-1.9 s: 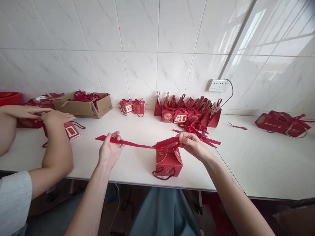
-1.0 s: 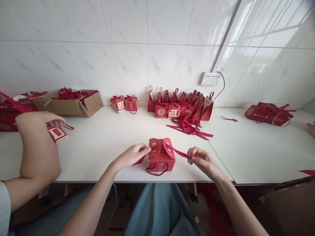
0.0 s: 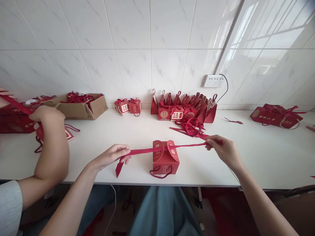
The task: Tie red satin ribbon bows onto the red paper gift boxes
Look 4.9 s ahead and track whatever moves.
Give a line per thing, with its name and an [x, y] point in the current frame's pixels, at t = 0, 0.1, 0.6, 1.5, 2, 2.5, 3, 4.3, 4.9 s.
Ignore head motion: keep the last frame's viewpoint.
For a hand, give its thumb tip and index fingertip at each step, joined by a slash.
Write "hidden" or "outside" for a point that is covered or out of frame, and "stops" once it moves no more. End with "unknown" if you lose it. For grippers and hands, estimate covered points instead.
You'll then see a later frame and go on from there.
red satin ribbon: [164, 148] [164, 148] [164, 147] [162, 119] [169, 116] [168, 115] [164, 119] [166, 117] [165, 144]
left hand: [132, 151]/[126, 159] [130, 151]/[121, 158] [118, 129]/[117, 135] [155, 106]/[158, 102] [172, 110]/[172, 115] [167, 105]/[170, 110] [165, 107]/[170, 111] [159, 111]/[165, 113] [128, 140]/[130, 137]
right hand: [205, 138]/[205, 141] [207, 138]/[207, 141] [218, 126]/[220, 127] [163, 99]/[167, 94] [165, 101]/[169, 99] [175, 98]/[182, 108] [185, 130]/[176, 134] [176, 114]/[171, 118] [206, 136]/[209, 132]

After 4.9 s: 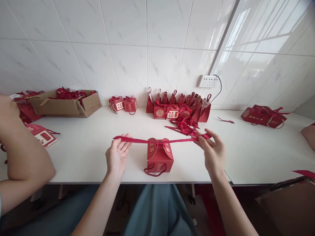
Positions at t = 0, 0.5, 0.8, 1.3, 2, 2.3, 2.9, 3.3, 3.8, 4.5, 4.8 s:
red paper gift box with cord handles: [160, 156] [160, 156] [160, 156] [160, 156] [160, 156] [161, 158] [160, 163] [161, 164] stops
red satin ribbon: [159, 142] [160, 147] [160, 147] [160, 147] [160, 149] [160, 150] [160, 154] [160, 154] [160, 154] [160, 155] [159, 152]
left hand: [122, 139]/[124, 135] [120, 147]/[121, 142] [118, 149]/[120, 145] [112, 147]/[105, 140] [149, 149]/[141, 156] [148, 152]/[140, 158] [147, 157]/[140, 162] [149, 157]/[141, 165] [146, 153]/[143, 158] [149, 155]/[148, 157] [151, 154]/[151, 154]
right hand: [199, 134]/[203, 130] [203, 142]/[208, 138] [205, 145]/[209, 143] [209, 144]/[209, 142] [174, 145]/[182, 155] [175, 149]/[183, 156] [174, 155]/[179, 162] [172, 157]/[175, 165] [178, 154]/[180, 160] [171, 158]/[175, 161] [162, 151]/[163, 153]

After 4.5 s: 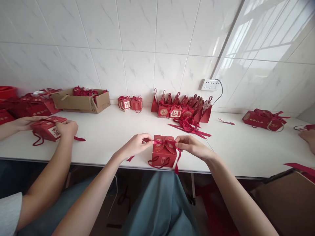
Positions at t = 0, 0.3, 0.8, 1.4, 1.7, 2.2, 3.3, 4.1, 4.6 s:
red satin ribbon: [164, 143] [163, 140] [161, 139] [165, 136] stops
left hand: [155, 142]/[154, 145] [156, 141]/[156, 143] [153, 143]/[157, 141] [163, 136]/[165, 138] [162, 134]/[164, 137] [162, 138]/[165, 138] [158, 147]/[153, 146] [161, 133]/[165, 137] [165, 130]/[170, 137]
right hand: [174, 144]/[177, 148] [166, 137]/[167, 141] [167, 138]/[165, 139] [167, 134]/[168, 139] [167, 139]/[167, 143] [166, 138]/[165, 141] [165, 140]/[164, 141] stops

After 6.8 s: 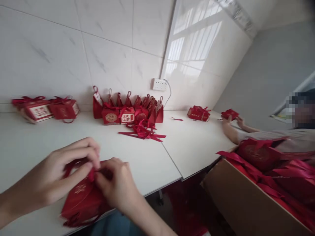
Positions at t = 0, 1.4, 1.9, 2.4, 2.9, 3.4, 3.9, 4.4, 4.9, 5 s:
red paper gift box with cord handles: [88, 195] [86, 209] [92, 204] [91, 209] [89, 209] [90, 209] [91, 203] [95, 200] [92, 201] [92, 200]
red satin ribbon: [92, 173] [92, 174] [96, 173] [98, 174] [94, 178] [95, 187] [98, 182] [100, 180] [96, 185] [95, 184]
right hand: [94, 177]/[87, 175] [94, 177]/[92, 181] [99, 176]/[97, 179] [104, 176]/[100, 179] [105, 176]/[100, 177] [104, 181]/[101, 183] [98, 186]/[105, 191] [114, 177]/[111, 181] [117, 177]/[121, 181] [113, 176]/[126, 191]

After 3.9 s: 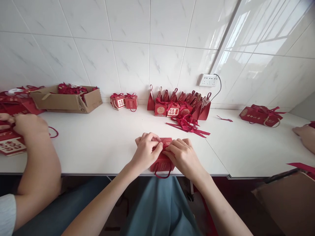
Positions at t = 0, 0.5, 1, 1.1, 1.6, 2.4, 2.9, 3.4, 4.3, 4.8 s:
left hand: [161, 142]/[160, 153] [157, 147]/[160, 148] [154, 150]/[156, 150] [154, 151]/[156, 151] [157, 149]/[157, 151] [155, 143]/[156, 150] [154, 146]/[153, 153] [154, 146]/[155, 153] [153, 146]/[153, 147] [154, 148]/[149, 154]
right hand: [165, 148]/[167, 154] [174, 146]/[170, 149] [178, 146]/[178, 151] [176, 145]/[183, 158] [168, 142]/[175, 153] [171, 143]/[177, 154] [172, 147]/[178, 156] [173, 147]/[176, 154] [177, 136]/[177, 143] [159, 137]/[161, 141]

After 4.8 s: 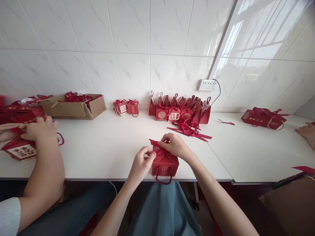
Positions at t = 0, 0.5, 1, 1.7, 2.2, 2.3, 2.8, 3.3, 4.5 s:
red paper gift box with cord handles: [164, 161] [165, 159] [166, 159] [166, 158] [155, 152] [156, 152] [158, 154] [159, 154] [168, 168]
red satin ribbon: [160, 151] [164, 151] [165, 152] [166, 151] [152, 142] [152, 142] [159, 143] [160, 144] [167, 157]
left hand: [156, 152]/[152, 159] [156, 149]/[149, 159] [156, 150]/[149, 159] [160, 163]/[154, 154] [142, 149]/[135, 143] [147, 149]/[139, 142] [145, 144]/[143, 140] [150, 143]/[148, 153] [169, 154]/[175, 157]
right hand: [160, 141]/[163, 145] [174, 145]/[182, 159] [178, 148]/[184, 159] [190, 147]/[181, 147] [189, 151]/[183, 157] [180, 151]/[176, 149] [182, 155]/[180, 154] [160, 164]/[174, 137] [179, 168]/[180, 187]

